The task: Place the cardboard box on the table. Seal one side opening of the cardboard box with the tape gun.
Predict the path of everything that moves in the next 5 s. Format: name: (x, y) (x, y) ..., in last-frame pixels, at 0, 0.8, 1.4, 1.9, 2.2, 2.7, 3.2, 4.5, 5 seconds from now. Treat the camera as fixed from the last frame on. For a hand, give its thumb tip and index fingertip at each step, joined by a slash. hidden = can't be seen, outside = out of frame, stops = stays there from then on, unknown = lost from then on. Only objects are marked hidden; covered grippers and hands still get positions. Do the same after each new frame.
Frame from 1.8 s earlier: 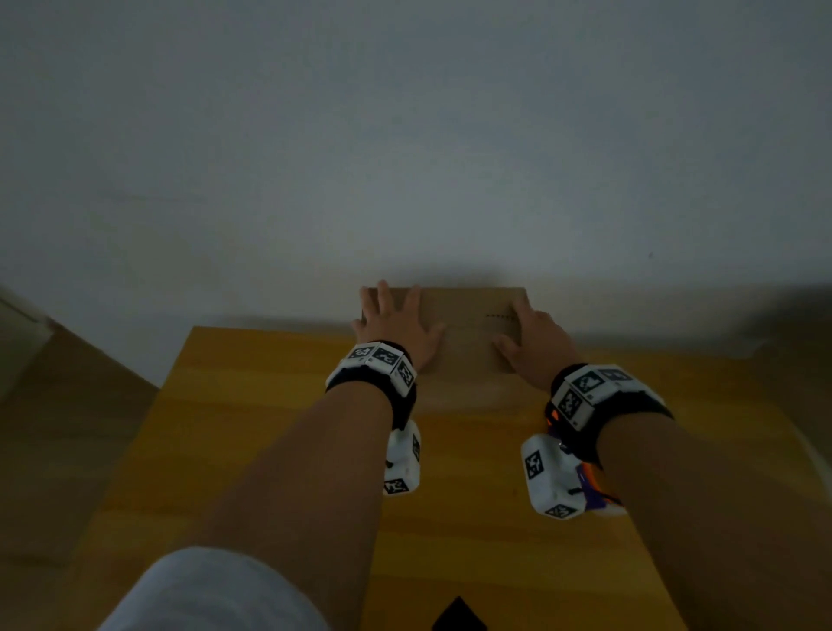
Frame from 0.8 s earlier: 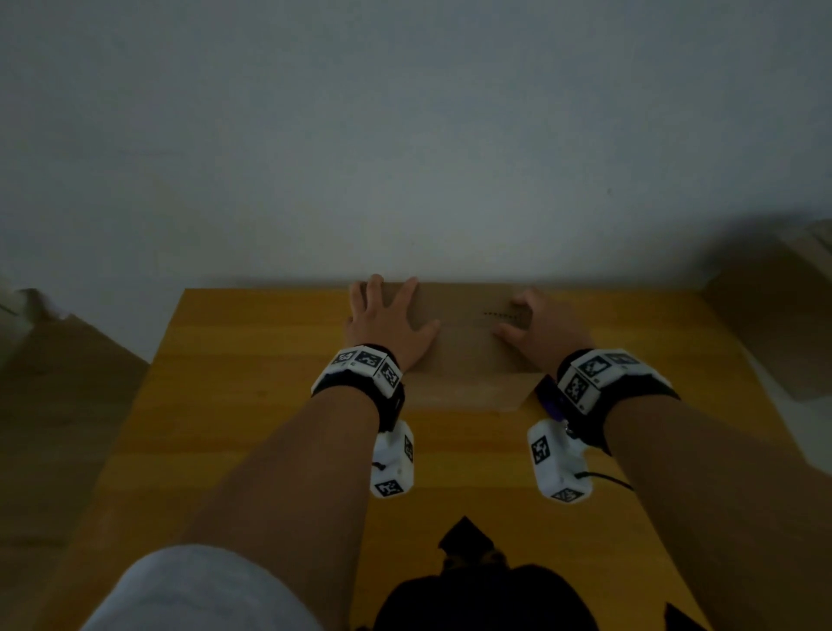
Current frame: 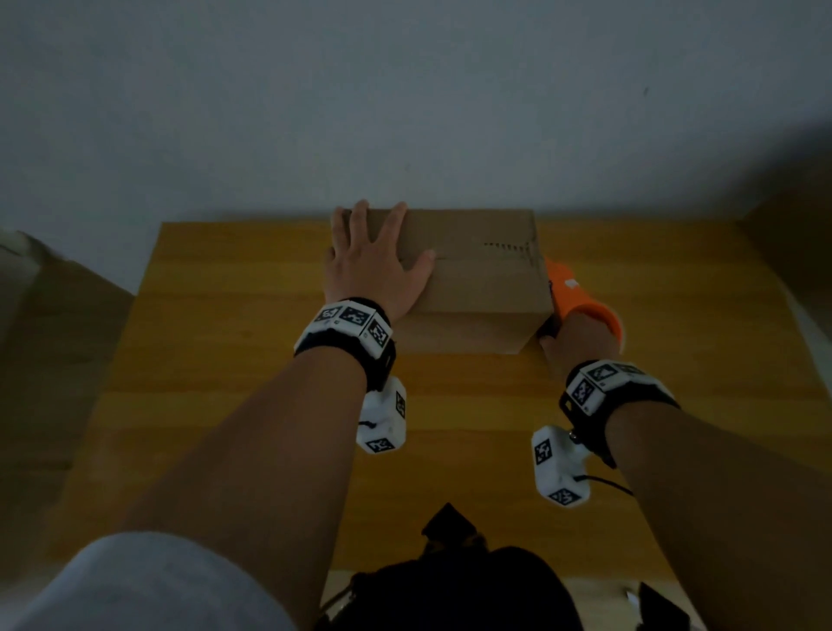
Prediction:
orange and purple tape gun: (576, 304) (599, 262) (539, 144) (451, 156) (442, 168) (398, 191) (391, 198) (391, 211) (390, 220)
left hand: (430, 249)/(400, 200) (437, 248)/(405, 191) (423, 113)/(444, 144) (348, 86)/(378, 146) (356, 150)/(370, 161) (314, 196)/(312, 204) (315, 224)/(304, 225) unknown
right hand: (549, 341)/(561, 336) (604, 289)/(615, 297) (581, 86)/(616, 151) (486, 93)/(531, 154) (472, 100)/(518, 164) (418, 227)/(437, 177) (427, 229)/(426, 181) (413, 234)/(416, 190) (412, 242)/(410, 199)

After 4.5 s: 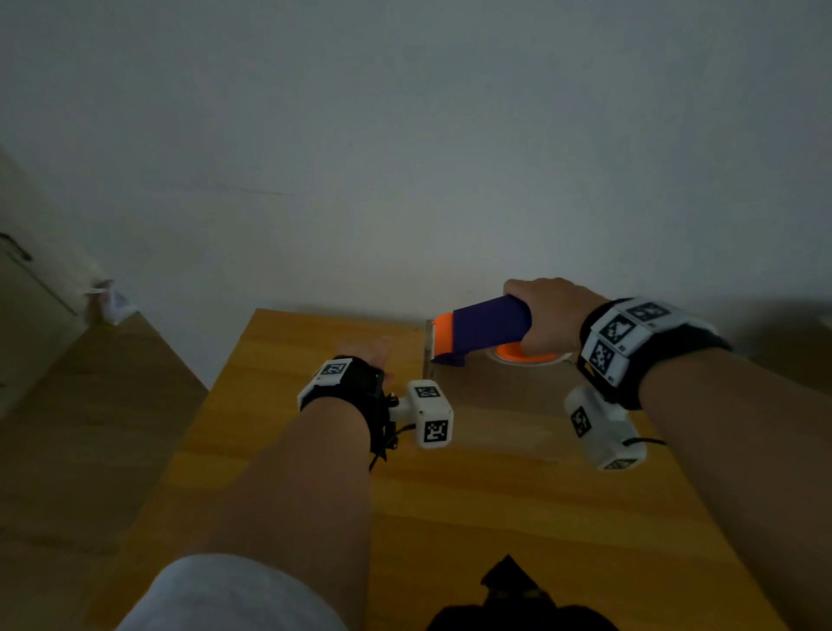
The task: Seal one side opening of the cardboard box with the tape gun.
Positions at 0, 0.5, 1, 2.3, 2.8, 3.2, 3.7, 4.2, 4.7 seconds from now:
brown cardboard box: (501, 393) (501, 393) (501, 393) (501, 393) (501, 393) (501, 393) (520, 394) (528, 394) (504, 392)
orange and purple tape gun: (491, 329) (484, 335) (486, 337) (505, 340) (505, 340) (513, 343) (549, 346) (551, 352) (525, 349)
right hand: (501, 347)/(506, 316) (493, 352)/(496, 321) (491, 353)/(495, 322) (516, 357)/(520, 327) (519, 349)/(517, 323) (539, 360)/(531, 331) (574, 362)/(564, 331) (564, 367)/(562, 335) (546, 374)/(535, 335)

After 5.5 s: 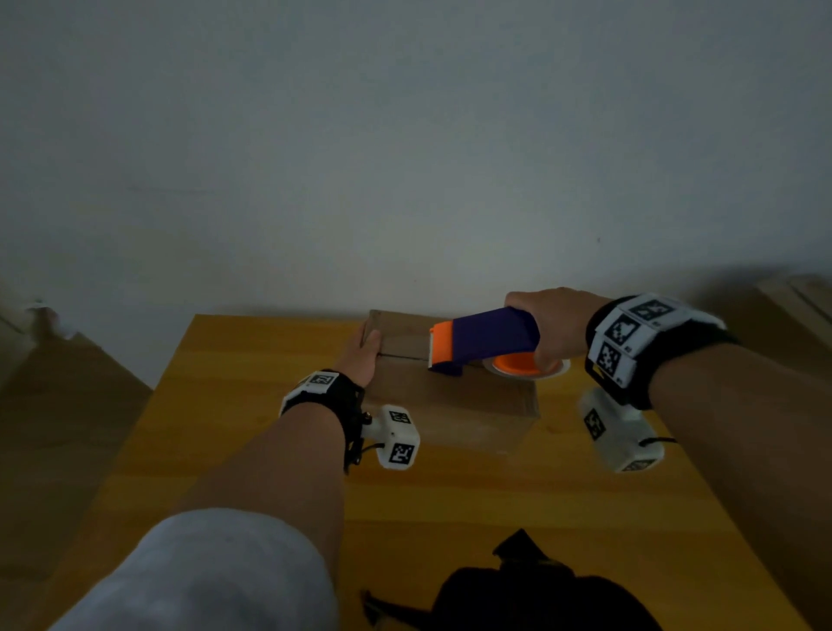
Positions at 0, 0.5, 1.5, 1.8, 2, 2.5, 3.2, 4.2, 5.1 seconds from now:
brown cardboard box: (450, 381) (450, 381) (405, 377) (386, 373) (384, 374) (387, 375) (419, 376) stops
orange and purple tape gun: (495, 340) (547, 353) (496, 355) (475, 350) (476, 350) (490, 355) (569, 365) (593, 371) (577, 378)
left hand: (380, 326)/(376, 321) (378, 328)/(368, 324) (404, 341)/(383, 298) (404, 343)/(400, 302) (413, 341)/(412, 304) (414, 345)/(413, 309) (456, 352)/(438, 311) (501, 349)/(477, 318) (487, 333)/(473, 307)
right hand: (536, 365)/(511, 329) (582, 371)/(562, 342) (496, 377)/(509, 334) (488, 367)/(493, 333) (487, 363)/(495, 337) (512, 375)/(507, 347) (570, 382)/(582, 346) (587, 385)/(617, 378) (562, 402)/(599, 393)

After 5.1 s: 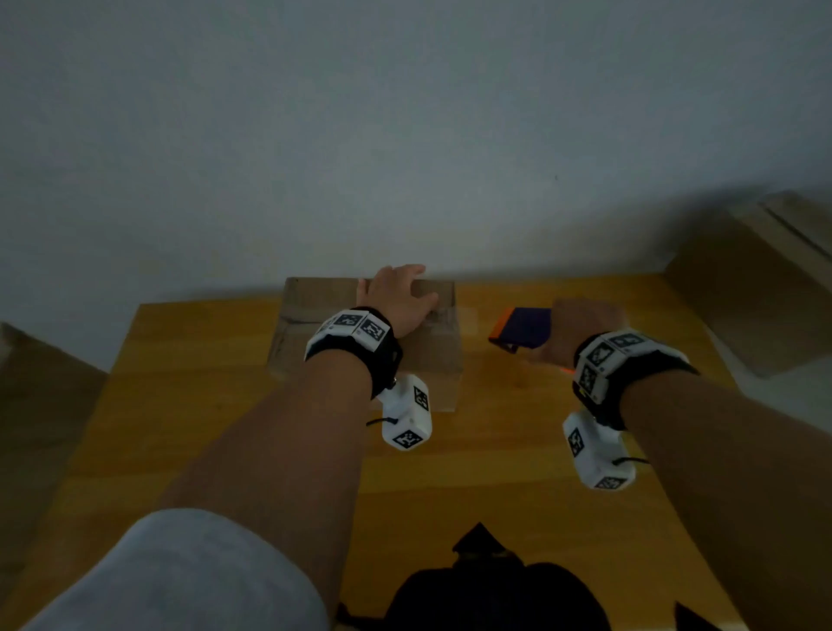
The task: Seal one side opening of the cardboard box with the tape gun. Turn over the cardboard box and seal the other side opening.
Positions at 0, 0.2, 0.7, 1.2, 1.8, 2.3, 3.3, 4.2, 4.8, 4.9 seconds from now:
brown cardboard box: (369, 341) (374, 343) (380, 342) (391, 344) (390, 343) (388, 345) (399, 384) (405, 381) stops
orange and purple tape gun: (533, 332) (523, 335) (504, 358) (484, 382) (484, 382) (484, 382) (484, 382) (509, 362) (508, 310) (499, 290)
left hand: (435, 293)/(423, 266) (382, 282)/(374, 250) (352, 306)/(338, 271) (354, 309)/(338, 275) (345, 326)/(337, 275) (341, 319)/(329, 281) (349, 390)/(326, 384) (372, 330)/(354, 324) (365, 300)/(352, 284) (365, 278)/(368, 275)
right hand: (521, 357)/(558, 345) (504, 370)/(550, 358) (495, 391)/(512, 372) (451, 300)/(459, 325) (442, 313)/(449, 329) (447, 311)/(460, 337) (428, 348)/(448, 316) (491, 402)/(514, 356) (536, 302)/(529, 316) (539, 278)/(544, 290)

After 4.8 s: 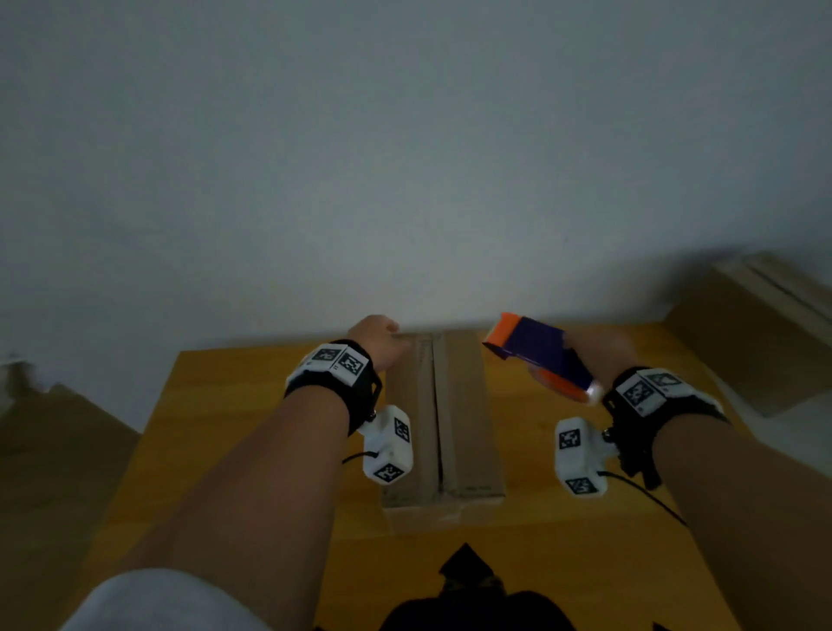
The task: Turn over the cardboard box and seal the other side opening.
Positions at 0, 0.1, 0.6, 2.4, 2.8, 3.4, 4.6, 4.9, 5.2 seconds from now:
orange and purple tape gun: (539, 351) (535, 333) (497, 309) (517, 308) (514, 306) (513, 309) (545, 320) stops
left hand: (411, 343)/(395, 329) (413, 323)/(412, 321) (430, 282)/(437, 294) (396, 327)/(394, 325) (398, 333)/(394, 330) (459, 326)/(433, 335) (457, 326)/(439, 347) stops
right hand: (563, 344)/(557, 357) (567, 322)/(574, 332) (533, 297)/(556, 297) (520, 322)/(538, 300) (518, 318)/(533, 297) (519, 320)/(536, 299) (567, 334)/(567, 312) (572, 333)/(570, 313) (583, 329)/(571, 307)

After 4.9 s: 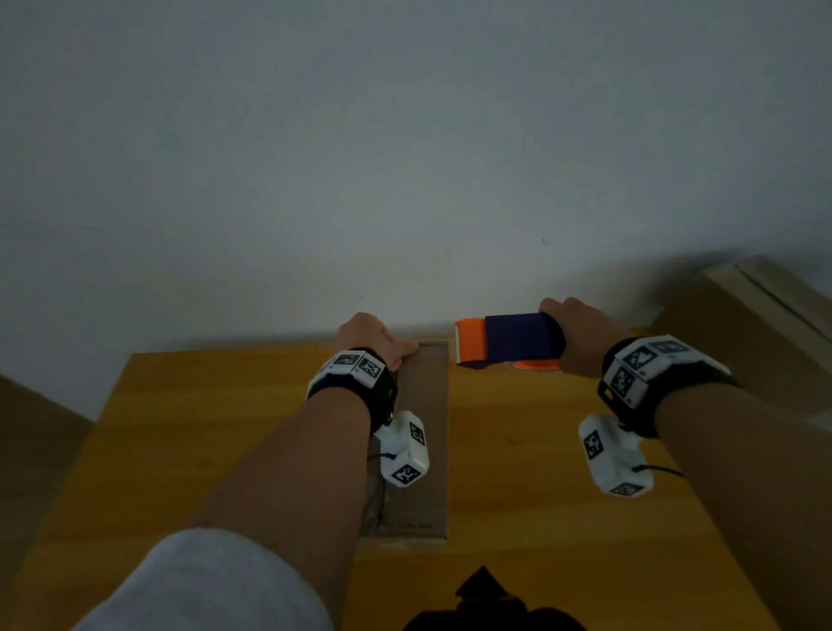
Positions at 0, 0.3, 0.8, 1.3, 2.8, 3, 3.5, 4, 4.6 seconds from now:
brown cardboard box: (395, 440) (402, 440) (415, 435) (414, 436) (408, 438) (411, 439) (408, 438) (410, 437) (416, 440)
orange and purple tape gun: (516, 340) (513, 338) (497, 326) (501, 333) (508, 340) (562, 366) (498, 365) (485, 404) (465, 399)
left hand: (418, 338)/(398, 361) (420, 338)/(401, 361) (422, 339)/(399, 360) (422, 341)/(397, 359) (426, 340)/(408, 361) (423, 339)/(407, 364) (402, 339)/(393, 348) (378, 338)/(370, 339) (393, 335)/(397, 334)
right hand: (540, 351)/(540, 328) (552, 347)/(541, 320) (548, 308)/(525, 292) (536, 321)/(531, 313) (550, 337)/(544, 313) (576, 356)/(583, 361) (481, 394)/(526, 389) (473, 419)/(489, 421) (423, 334)/(406, 325)

